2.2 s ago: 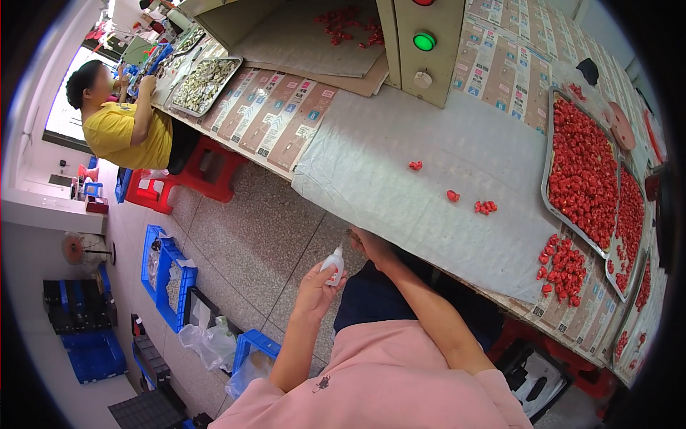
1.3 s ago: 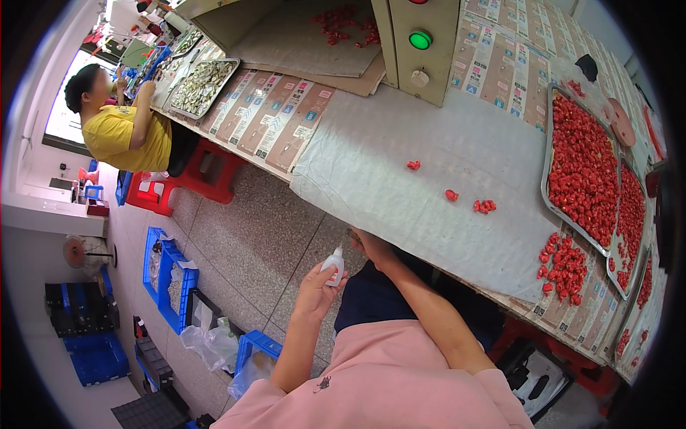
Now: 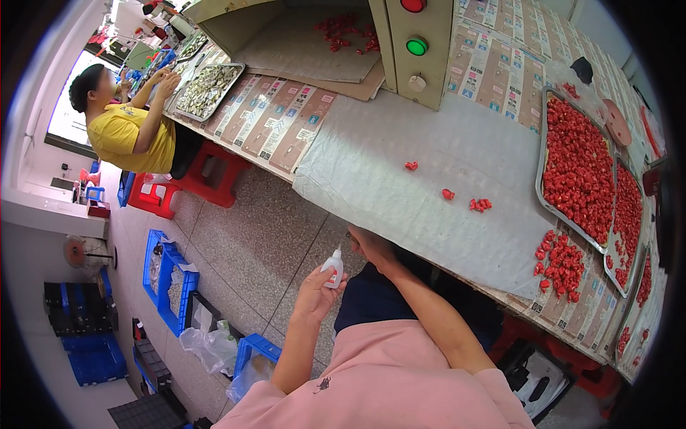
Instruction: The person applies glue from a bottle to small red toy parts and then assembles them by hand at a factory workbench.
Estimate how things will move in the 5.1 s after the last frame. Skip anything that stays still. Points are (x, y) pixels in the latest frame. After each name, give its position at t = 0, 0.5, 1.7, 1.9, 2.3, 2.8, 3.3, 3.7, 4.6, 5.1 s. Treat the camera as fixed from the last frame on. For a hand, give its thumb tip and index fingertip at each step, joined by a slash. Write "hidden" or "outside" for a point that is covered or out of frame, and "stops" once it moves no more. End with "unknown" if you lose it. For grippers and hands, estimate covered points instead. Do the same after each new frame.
small white glue bottle: (333, 270) (334, 271) (336, 271) (335, 271) (319, 266) (315, 258) (362, 257) (425, 262) (493, 260) (507, 266)
black and gold lighter: hidden (352, 238) (356, 237) (355, 238) (368, 261) (490, 232) (520, 203) (510, 205) (515, 209) (515, 209)
small red toy part: (447, 194) (447, 194) (447, 194) (447, 194) (447, 194) (447, 194) (447, 194) (447, 194) (447, 194) (456, 223)
left hand: (331, 268)/(336, 263) (332, 269)/(336, 263) (334, 270)/(339, 264) (332, 270)/(338, 265) (313, 262)/(323, 259) (307, 257)/(316, 249) (354, 262)/(363, 246) (420, 272)/(429, 249) (453, 243)/(456, 227) (452, 208)/(455, 201)
right hand: (352, 225)/(355, 243) (353, 228)/(355, 247) (356, 226)/(357, 245) (357, 224)/(357, 244) (359, 263)/(365, 269) (485, 250)/(487, 229) (524, 224)/(531, 201) (507, 244)/(515, 224) (497, 263)/(491, 251) (514, 266)/(505, 256)

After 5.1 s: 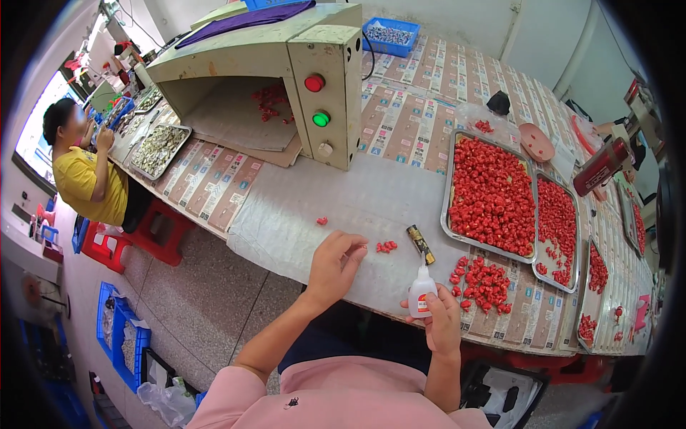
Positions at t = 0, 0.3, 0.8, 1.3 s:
small white glue bottle: (422, 295) (426, 301) (438, 302) (434, 306)
small red toy part: (365, 264) (370, 279) (372, 282) (372, 289)
left hand: (361, 252)/(363, 246) (362, 275)/(377, 270) (362, 283)/(375, 274) (363, 291)/(373, 278)
right hand: (428, 294)/(419, 287) (424, 303)/(424, 292) (432, 305)/(441, 291) (432, 307)/(436, 296)

